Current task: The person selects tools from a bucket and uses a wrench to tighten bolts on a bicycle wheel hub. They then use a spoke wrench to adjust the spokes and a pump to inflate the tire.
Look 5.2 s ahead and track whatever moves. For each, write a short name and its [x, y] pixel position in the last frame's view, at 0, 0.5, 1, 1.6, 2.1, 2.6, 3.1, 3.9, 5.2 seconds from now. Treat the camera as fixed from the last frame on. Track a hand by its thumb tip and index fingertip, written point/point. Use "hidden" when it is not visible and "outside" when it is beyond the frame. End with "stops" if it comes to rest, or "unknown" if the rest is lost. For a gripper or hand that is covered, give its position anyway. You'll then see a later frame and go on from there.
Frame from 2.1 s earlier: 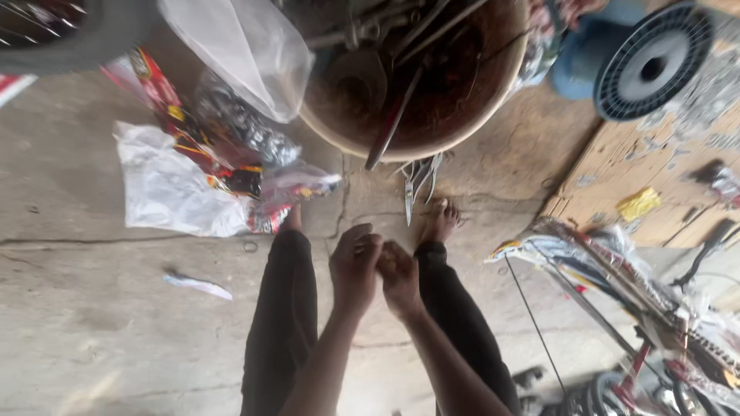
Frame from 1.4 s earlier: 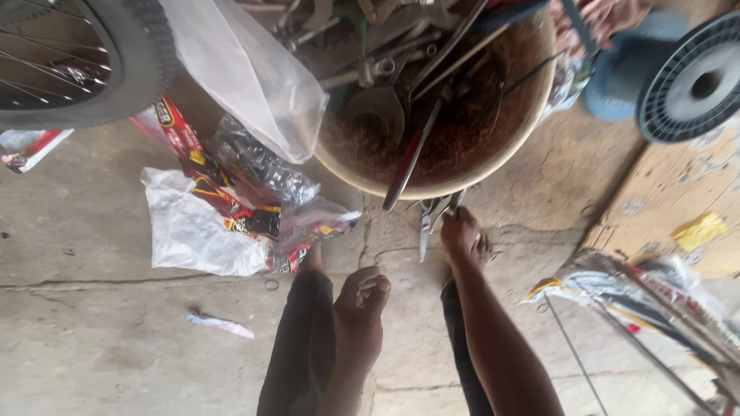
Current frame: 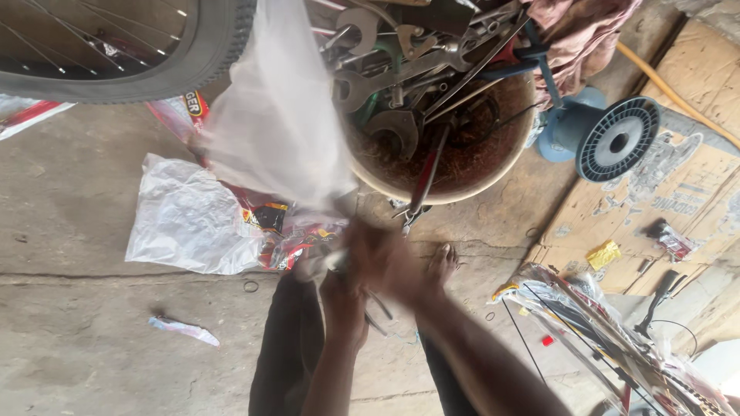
metal pliers: [347, 277] [344, 274] [346, 272] [349, 270] [348, 277] [345, 284] [339, 276] [362, 285] [403, 265]
translucent white plastic bag: [283, 116] [283, 116] [293, 90] [178, 278] stops
round plastic basin: [437, 116] [437, 116] [437, 116] [437, 116] [437, 116] [425, 121] [436, 164] [433, 175] hidden
steel ring spanner: [347, 231] [348, 256] [353, 271] [354, 273] [354, 280] [346, 285] [340, 281] [362, 300] [402, 258]
pile of metal hand tools: [405, 64] [405, 64] [405, 64] [405, 64] [405, 64] [407, 84] [419, 131] [426, 115] [447, 111]
left hand: [347, 263]/[363, 263] [337, 264]/[355, 249] [358, 265]/[355, 253] [360, 261]/[361, 265] [360, 263]/[359, 272] [350, 269]/[349, 275] [341, 260]/[340, 269] [378, 280]/[374, 289] [406, 277]/[394, 283]
right hand: [346, 242]/[341, 227] [370, 269]/[349, 249] [286, 131]/[302, 79] [391, 101]/[396, 91] [359, 103]/[355, 119] [352, 157]/[360, 139] [391, 239]/[393, 234] [412, 222]/[402, 204] unknown

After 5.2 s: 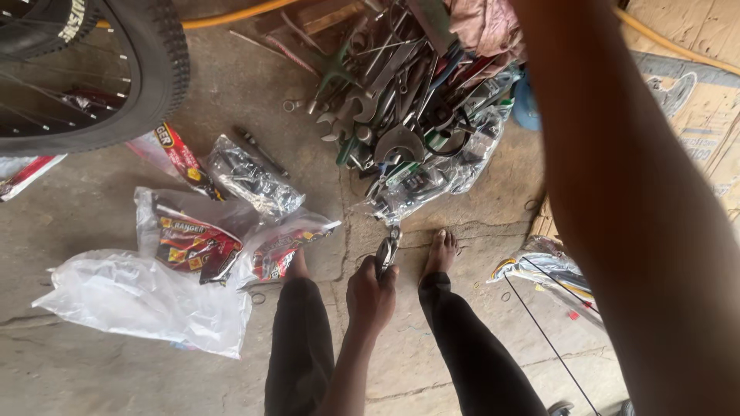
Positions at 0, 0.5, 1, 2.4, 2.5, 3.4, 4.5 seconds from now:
metal pliers: [385, 254] [378, 254] [357, 261] [344, 259] [343, 258] [343, 262] [349, 265]
steel ring spanner: [388, 248] [383, 250] [364, 273] [350, 262] stops
pile of metal hand tools: [393, 92] [393, 92] [393, 92] [387, 109] stops
wooden-handled hammer: hidden hidden hidden [392, 122] [392, 122] [395, 134] [421, 142]
left hand: [395, 267]/[385, 274] [390, 263]/[381, 271] [377, 260]/[373, 264] [357, 255]/[353, 256] [357, 255]/[353, 255] [354, 257]/[353, 258] [359, 259]/[357, 262]

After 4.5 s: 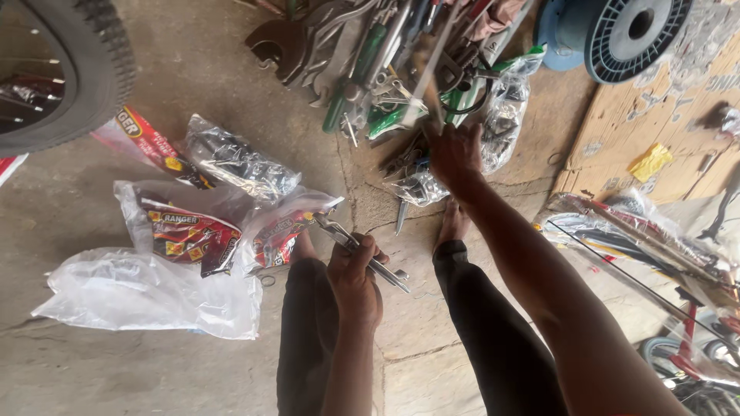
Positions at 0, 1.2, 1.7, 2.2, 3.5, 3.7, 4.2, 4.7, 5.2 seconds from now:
metal pliers: [357, 248] [369, 261] [368, 255] [362, 248] [363, 252] [359, 255] [355, 247] [352, 252] [356, 254]
pile of metal hand tools: [387, 60] [387, 60] [387, 60] [396, 59] [404, 59] [400, 57] [409, 60] stops
wooden-handled hammer: [430, 98] [440, 88] [487, 126] stops
green three-way socket wrench: outside outside outside outside outside outside [210, 75] [181, 59] [181, 59]
large hook spanner: [281, 44] [281, 44] [281, 44] [281, 44] [281, 44] [281, 44] [281, 44] [263, 45] [203, 26]
right hand: [436, 147]/[426, 120] [424, 128]/[423, 105] [453, 113]/[456, 110] [336, 112]/[326, 83] [361, 21]/outside [316, 12]/outside [254, 107]/[259, 103] [268, 48]/[282, 13] outside

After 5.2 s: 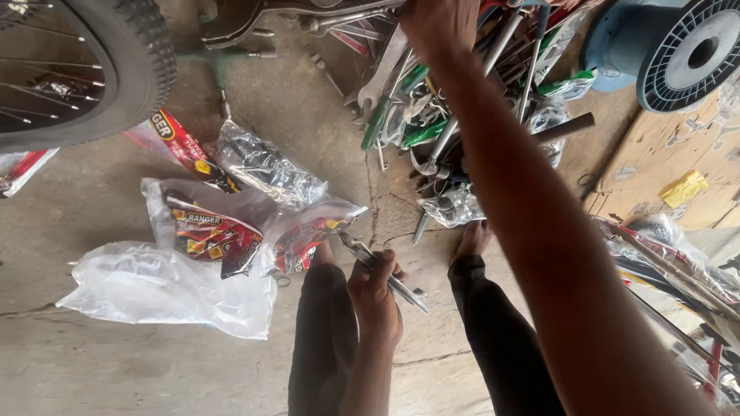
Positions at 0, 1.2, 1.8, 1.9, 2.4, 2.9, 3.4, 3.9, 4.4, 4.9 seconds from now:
metal pliers: [378, 267] [379, 266] [381, 265] [381, 266] [376, 261] [376, 253] [404, 253] [404, 257] [416, 258] [390, 262]
steel ring spanner: [382, 266] [384, 266] [386, 267] [385, 267] [381, 262] [382, 255] [406, 252] [408, 258] [419, 261] [394, 263]
pile of metal hand tools: [445, 75] [451, 68] [443, 57] [446, 61] [440, 66] [443, 80] stops
small steel spanner: hidden hidden hidden hidden hidden [452, 159] [443, 235] [450, 245] [429, 263] [394, 260]
left hand: [389, 256]/[390, 261] [390, 255]/[390, 261] [393, 255]/[394, 260] [392, 254]/[392, 260] [389, 255]/[385, 250] [398, 245]/[393, 249] [421, 254]/[413, 253] [423, 257]/[415, 254] [440, 258]/[426, 258] [410, 256]/[402, 258]
right hand: outside/[416, 2] [381, 67]/[389, 73] [329, 20]/[341, 14] [332, 34]/[339, 16] [366, 10]/outside [468, 168]/[455, 156] [452, 259]/[445, 238] [459, 260]/[451, 240] [444, 271]/[433, 257] [450, 143]/[450, 140]

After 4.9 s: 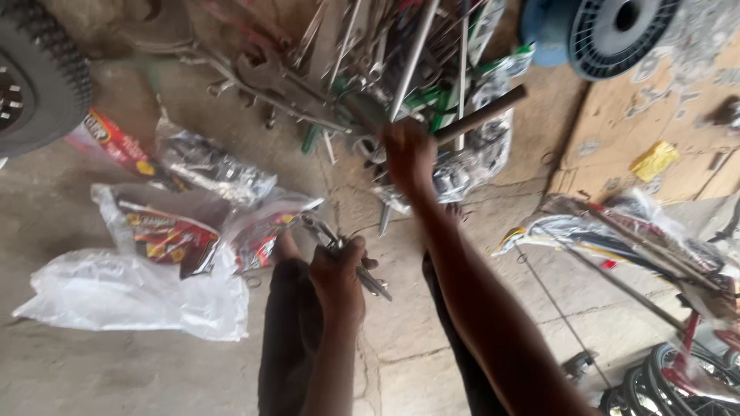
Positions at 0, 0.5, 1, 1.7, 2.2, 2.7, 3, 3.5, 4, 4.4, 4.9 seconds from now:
metal pliers: [340, 251] [332, 267] [350, 258] [341, 255] [321, 254] [313, 258] [312, 254] [313, 255] [314, 246] [358, 369] outside
steel ring spanner: [345, 252] [335, 255] [354, 250] [346, 255] [331, 254] [322, 257] [321, 252] [321, 253] [323, 246] [371, 375] outside
small steel spanner: [345, 248] [343, 264] [357, 259] [344, 250] [323, 249] [312, 251] [311, 247] [311, 247] hidden hidden hidden
long steel ring spanner: hidden [390, 49] [430, 242] [344, 259] [330, 265] [320, 269] [321, 266] [321, 267] [325, 262] [366, 389] outside
large flat open-ended wrench: hidden hidden hidden [327, 38] [327, 38] [322, 45] [328, 31] [332, 69] [441, 124] [632, 268] outside
left hand: [360, 243]/[353, 247] [349, 263]/[340, 244] [360, 252]/[359, 244] [338, 240]/[344, 236] [333, 239]/[334, 243] [329, 245]/[322, 248] [331, 243]/[323, 246] [333, 239]/[324, 243] [336, 222]/[324, 224] [382, 344]/[356, 317] outside/[479, 415]
right hand: [395, 128]/[396, 126] [360, 53]/[379, 48] [400, 305]/[400, 296] [384, 309]/[378, 294] [357, 120]/[361, 119] [307, 41]/[330, 34] [302, 53]/[341, 34] [309, 105]/[314, 106] [376, 171]/[378, 171] [542, 307]/[529, 296] outside

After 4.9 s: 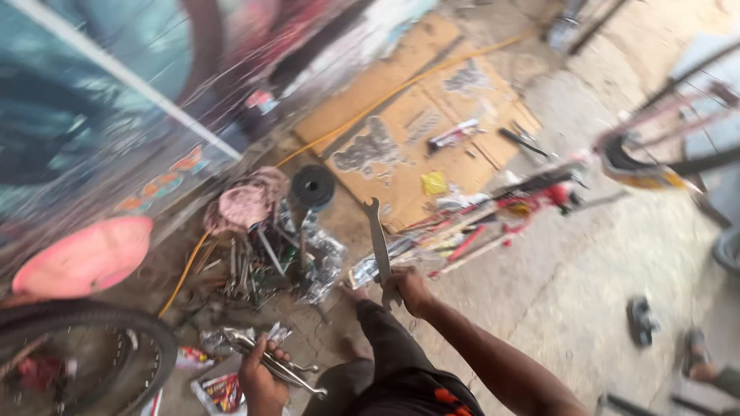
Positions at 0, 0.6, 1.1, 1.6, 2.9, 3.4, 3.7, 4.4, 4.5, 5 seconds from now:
metal pliers: [264, 356] [430, 347] [538, 326] hidden outside outside outside outside hidden hidden
steel ring spanner: [276, 355] [437, 347] [544, 328] hidden outside outside outside hidden hidden hidden
long steel ring spanner: [277, 365] [432, 357] [541, 333] [663, 300] outside outside outside outside outside outside
large flat open-ended wrench: [380, 248] [524, 320] [602, 304] [690, 285] outside outside outside outside outside outside
left hand: [260, 340]/[264, 338] [415, 304]/[429, 306] [541, 294]/[540, 296] [676, 274]/[663, 280] outside outside outside outside outside outside
right hand: [386, 282]/[379, 281] [508, 351]/[497, 342] [586, 348]/[571, 336] [669, 323]/[659, 317] outside outside outside outside outside outside

